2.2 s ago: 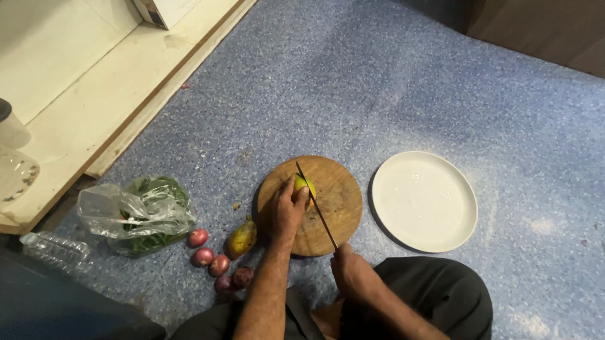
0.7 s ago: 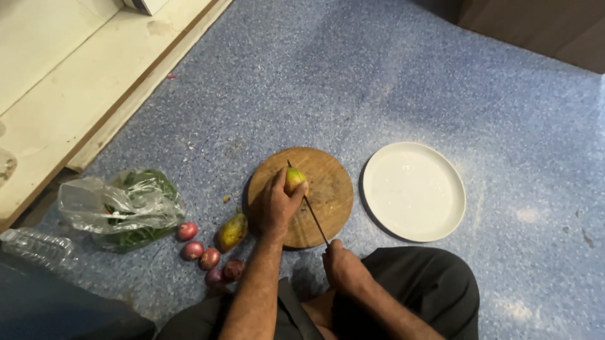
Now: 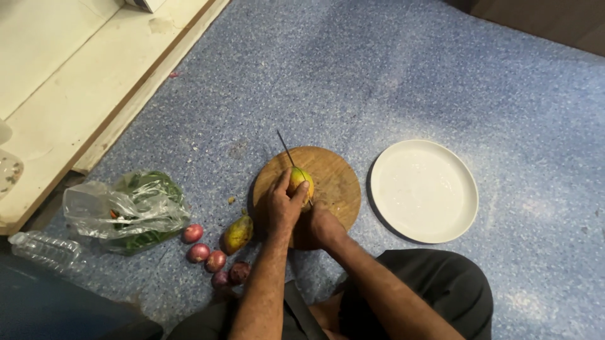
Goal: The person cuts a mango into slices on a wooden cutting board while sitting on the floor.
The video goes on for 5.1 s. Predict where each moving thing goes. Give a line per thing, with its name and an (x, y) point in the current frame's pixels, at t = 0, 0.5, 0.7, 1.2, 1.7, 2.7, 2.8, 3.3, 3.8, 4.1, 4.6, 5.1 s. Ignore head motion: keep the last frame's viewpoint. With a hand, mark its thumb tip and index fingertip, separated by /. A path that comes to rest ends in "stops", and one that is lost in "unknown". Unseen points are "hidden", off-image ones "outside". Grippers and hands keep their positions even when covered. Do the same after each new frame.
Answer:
long kitchen knife: (298, 173) (308, 200) (313, 211) (304, 191) (299, 178) (306, 198) (304, 189) (305, 197) (320, 222) (322, 236) (350, 245) (309, 172)
yellow-green mango half: hidden hidden hidden hidden hidden (310, 181) (309, 181) (323, 184) stops
left hand: (307, 184)/(290, 168) (307, 185)/(289, 168) (307, 183)/(288, 166) (304, 178)/(285, 162) (306, 183)/(287, 166) (305, 184)/(286, 166) (304, 186)/(286, 167) (300, 184)/(282, 167) (303, 186)/(287, 168) (301, 187)/(286, 167) (302, 188)/(285, 167) (308, 202)/(293, 173)
right hand: (313, 227)/(319, 225) (324, 254)/(326, 249) (332, 272)/(336, 263) (320, 245)/(321, 238) (307, 229)/(311, 223) (322, 246)/(326, 238) (317, 237)/(320, 234) (319, 246)/(323, 233) (339, 287)/(343, 275) (333, 301)/(351, 289) (363, 306)/(376, 302) (316, 217)/(327, 216)

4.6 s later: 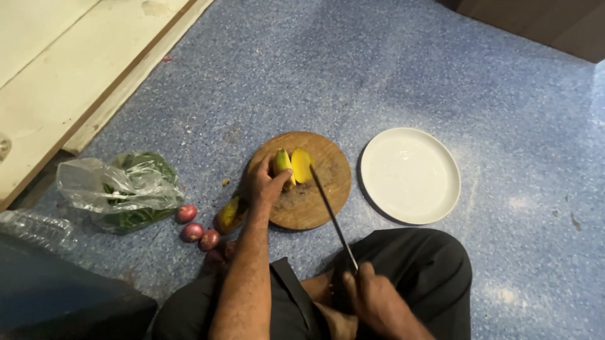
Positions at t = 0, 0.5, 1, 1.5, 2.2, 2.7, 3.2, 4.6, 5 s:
long kitchen knife: (336, 225) (296, 157) (295, 159) (298, 184) (303, 201) (319, 208) (357, 160) (365, 138) (355, 142)
yellow-green mango (larger piece): (283, 166) (286, 170) (290, 171) (288, 170) (275, 165) (262, 170) (264, 174) (394, 186) (383, 186)
left hand: (290, 172)/(273, 153) (295, 185)/(281, 158) (301, 189)/(288, 159) (298, 186)/(285, 158) (278, 165)/(275, 158) (254, 171)/(256, 166) (252, 169)/(251, 163) (401, 204)/(403, 168) (393, 214)/(394, 167)
right hand: (348, 280)/(360, 276) (304, 200)/(314, 199) (300, 198)/(308, 197) (310, 230)/(315, 228) (316, 249)/(324, 246) (330, 256)/(336, 262) (350, 198)/(350, 207) (360, 184)/(357, 185) (351, 194)/(351, 180)

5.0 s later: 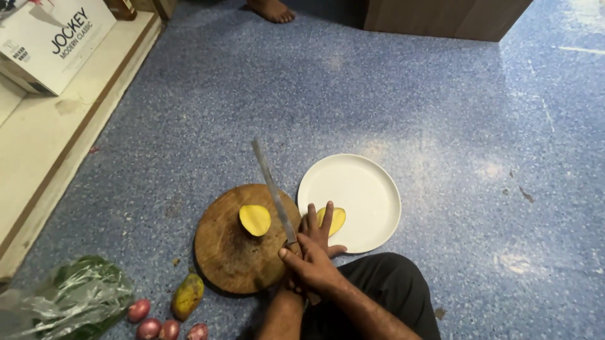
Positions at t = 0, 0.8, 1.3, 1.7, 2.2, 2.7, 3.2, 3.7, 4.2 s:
long kitchen knife: (276, 196) (281, 204) (263, 232) (254, 232) (247, 232) (245, 238) (245, 238) (240, 234) (240, 234)
yellow-green mango half: (254, 220) (250, 222) (226, 233) (230, 231) (226, 231) stops
left hand: (342, 252)/(329, 205) (262, 223)/(234, 210) (234, 242)/(194, 235) (233, 241)/(209, 230) (229, 240)/(222, 225) stops
right hand: (282, 254)/(284, 235) (280, 250)/(285, 252) (275, 278)/(285, 273) (277, 283)/(270, 268) (277, 286)/(276, 255) (277, 293)/(264, 279) (280, 290)/(272, 258) (277, 284)/(263, 253) (279, 283)/(268, 251)

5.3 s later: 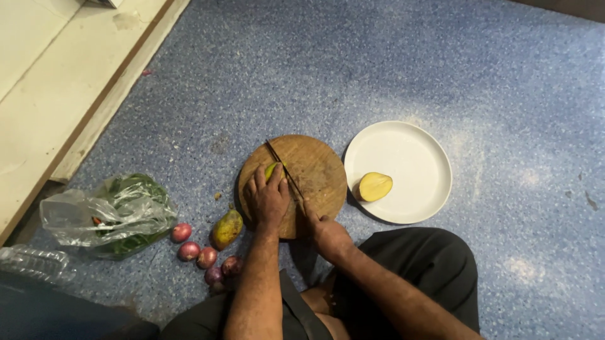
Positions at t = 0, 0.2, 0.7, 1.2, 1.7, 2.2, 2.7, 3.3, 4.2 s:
long kitchen knife: (291, 182) (292, 186) (312, 206) (312, 205) (323, 204) (306, 204) (305, 206) (302, 195) (301, 199)
right hand: (317, 235)/(312, 202) (318, 235)/(312, 203) (338, 266)/(332, 230) (336, 261)/(333, 228) (349, 271)/(348, 241) (330, 264)/(326, 234) (330, 262)/(328, 230) (326, 251)/(316, 228) (324, 249)/(321, 218)

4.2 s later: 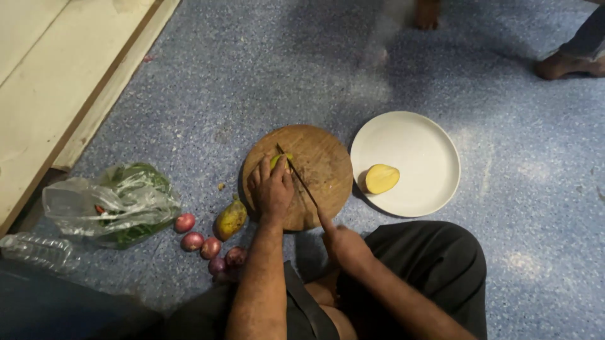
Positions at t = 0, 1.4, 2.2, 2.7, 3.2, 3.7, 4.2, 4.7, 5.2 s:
long kitchen knife: (304, 186) (321, 198) (306, 194) (299, 180) (290, 168) (298, 182) (315, 201) (322, 201) (310, 196)
right hand: (326, 236)/(324, 206) (347, 261)/(346, 233) (327, 253)/(328, 220) (320, 235)/(321, 206) (309, 222)/(300, 199) (319, 237)/(318, 203) (335, 259)/(334, 224) (350, 271)/(347, 234) (331, 251)/(330, 219)

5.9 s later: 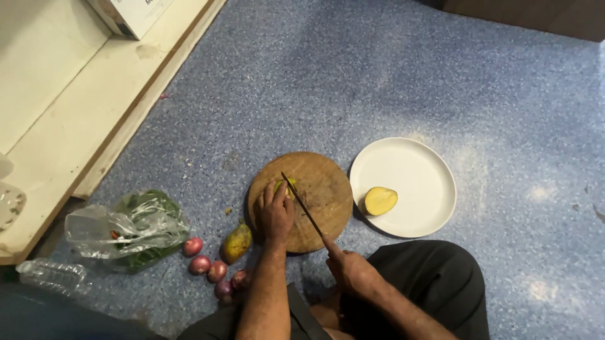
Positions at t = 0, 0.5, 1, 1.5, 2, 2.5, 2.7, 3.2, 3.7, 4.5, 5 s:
long kitchen knife: (306, 212) (299, 197) (299, 198) (308, 215) (303, 209) (316, 232) (326, 239) (312, 211) (307, 214) (293, 192) (304, 213)
right hand: (331, 268)/(328, 239) (322, 245)/(319, 216) (325, 251)/(321, 221) (330, 270)/(329, 238) (324, 261)/(322, 229) (352, 294)/(340, 258) (360, 300)/(352, 265) (333, 268)/(331, 240) (330, 271)/(329, 240) (317, 245)/(310, 214) (327, 271)/(324, 237)

